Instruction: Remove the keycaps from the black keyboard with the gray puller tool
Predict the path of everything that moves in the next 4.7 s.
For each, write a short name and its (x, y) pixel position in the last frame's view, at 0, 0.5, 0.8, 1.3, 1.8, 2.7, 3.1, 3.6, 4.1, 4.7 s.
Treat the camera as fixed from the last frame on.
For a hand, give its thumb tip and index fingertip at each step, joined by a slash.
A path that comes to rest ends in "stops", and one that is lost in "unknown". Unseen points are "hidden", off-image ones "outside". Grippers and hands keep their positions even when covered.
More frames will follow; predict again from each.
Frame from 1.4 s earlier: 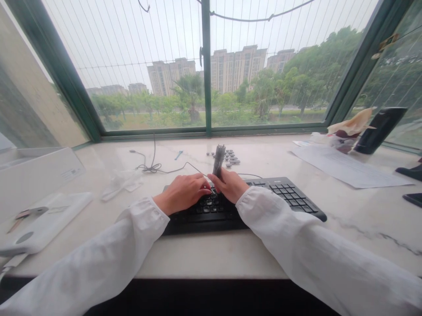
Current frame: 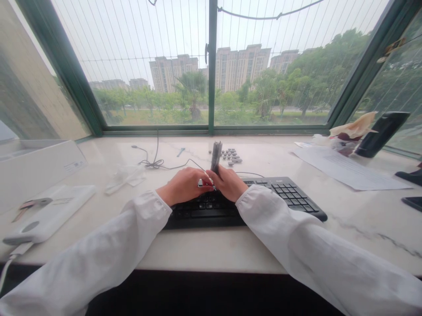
gray keycap puller tool: (216, 158) (216, 161) (225, 151) (220, 159) (221, 157) (254, 140) (250, 142) (251, 143) (249, 144) (247, 146)
small black keycap: hidden hidden hidden (206, 169) (212, 169) (191, 162) (191, 153) (204, 149) (204, 153) (209, 153)
left hand: (213, 189)/(213, 187) (213, 188)/(211, 188) (212, 188)/(210, 187) (208, 171)/(208, 170) (213, 175)/(211, 171) (191, 165)/(192, 162) (192, 156)/(191, 156) (204, 151)/(203, 150) (204, 153)/(204, 152) (210, 153)/(208, 152)
right hand: (208, 172)/(210, 175) (208, 172)/(211, 175) (214, 164)/(216, 167) (211, 172)/(214, 177) (213, 169)/(215, 179) (249, 143)/(247, 151) (248, 146)/(247, 154) (249, 149)/(249, 158) (247, 151)/(248, 159) (246, 152)/(247, 160)

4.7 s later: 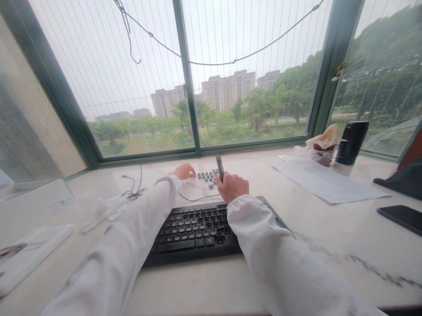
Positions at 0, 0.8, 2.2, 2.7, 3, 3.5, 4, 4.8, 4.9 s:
gray keycap puller tool: (220, 169) (220, 169) (219, 169) (214, 171) (199, 181) (190, 187) stops
left hand: (195, 176)/(194, 175) (193, 177)/(191, 175) (194, 171)/(193, 169) (179, 211)/(180, 208) (177, 220)/(177, 217) stops
right hand: (219, 175)/(223, 182) (218, 175)/(223, 182) (217, 175)/(222, 181) (202, 180)/(207, 185) (187, 193)/(194, 203) (180, 199)/(188, 208) (182, 198)/(186, 203) stops

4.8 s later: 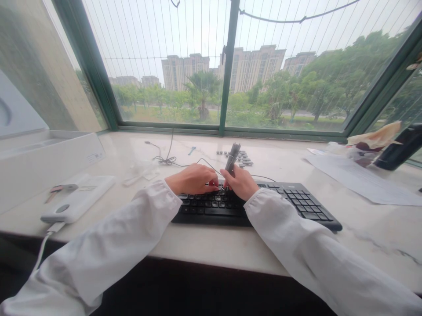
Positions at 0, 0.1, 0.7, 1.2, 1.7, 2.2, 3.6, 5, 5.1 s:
gray keycap puller tool: (231, 160) (229, 160) (223, 160) (220, 161) (218, 163) stops
right hand: (222, 171)/(226, 177) (220, 171)/(224, 178) (216, 171)/(218, 177) (215, 172)/(215, 176) (212, 176)/(212, 178) (214, 175)/(214, 173) stops

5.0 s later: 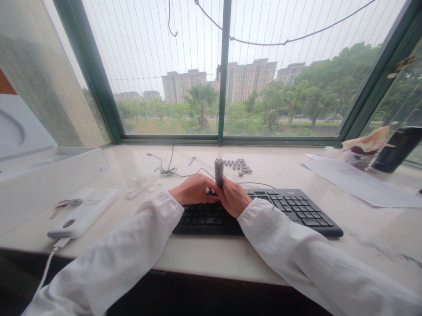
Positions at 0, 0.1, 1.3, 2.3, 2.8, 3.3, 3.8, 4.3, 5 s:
gray keycap puller tool: (219, 174) (219, 174) (220, 174) (229, 170) (228, 171) (220, 172) (218, 176) (219, 177) (224, 176)

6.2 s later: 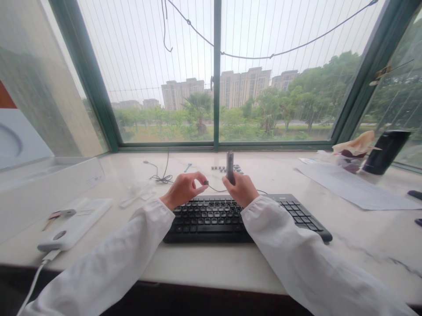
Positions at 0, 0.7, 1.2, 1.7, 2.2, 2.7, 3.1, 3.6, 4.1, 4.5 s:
gray keycap puller tool: (230, 168) (239, 165) (238, 165) stops
small black keycap: (206, 183) (203, 166) (208, 167) stops
left hand: (206, 186)/(205, 184) (204, 168)/(202, 167) (208, 169)/(207, 168) (211, 168)/(209, 164) (216, 169)/(214, 167) (212, 169)/(211, 166) (212, 169)/(211, 167) (209, 169)/(207, 168) (209, 169)/(208, 167) (212, 163)/(210, 161)
right hand: (223, 177)/(226, 185) (240, 173)/(243, 177) (240, 175)/(242, 178) (240, 176)/(241, 179) (239, 176)/(241, 179) (239, 177)/(240, 179) (238, 176)/(240, 179) (238, 177)/(240, 179) (238, 176)/(240, 179) (236, 169)/(238, 172)

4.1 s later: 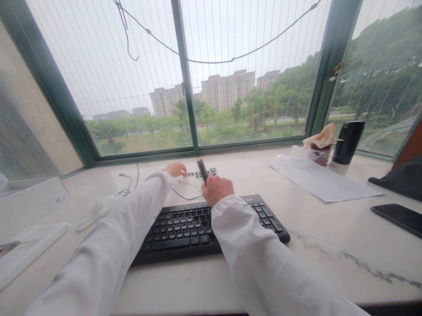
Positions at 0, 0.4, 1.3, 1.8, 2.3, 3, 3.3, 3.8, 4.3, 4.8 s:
gray keycap puller tool: (203, 173) (201, 170) (190, 184) (188, 187) (189, 184) (181, 185) (174, 184) (177, 186) (173, 187) (172, 188)
left hand: (186, 175)/(186, 173) (184, 170)/(183, 168) (169, 209)/(169, 206) (168, 217)/(167, 213) (167, 221)/(167, 217) (167, 216)/(168, 216) stops
right hand: (205, 182)/(209, 185) (200, 176)/(205, 178) (172, 196)/(179, 201) (170, 199)/(179, 197) (175, 194)/(184, 203) (172, 196)/(178, 208) (169, 197)/(174, 207) (170, 197)/(175, 203) (164, 202)/(170, 205) (162, 200)/(167, 201)

